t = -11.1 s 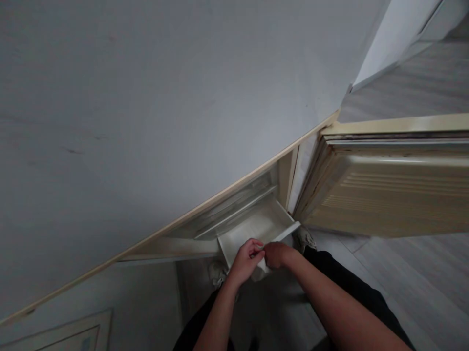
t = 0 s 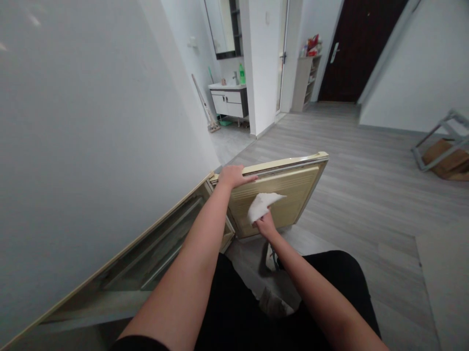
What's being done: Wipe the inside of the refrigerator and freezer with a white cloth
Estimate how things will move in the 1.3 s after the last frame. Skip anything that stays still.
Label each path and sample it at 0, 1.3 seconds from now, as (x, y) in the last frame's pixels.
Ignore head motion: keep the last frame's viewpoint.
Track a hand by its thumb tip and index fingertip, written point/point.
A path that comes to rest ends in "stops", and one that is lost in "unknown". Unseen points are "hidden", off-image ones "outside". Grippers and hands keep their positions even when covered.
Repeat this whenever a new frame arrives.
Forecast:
white cloth: (263, 205) (290, 187)
right hand: (258, 219)/(256, 210) (272, 186)/(291, 183)

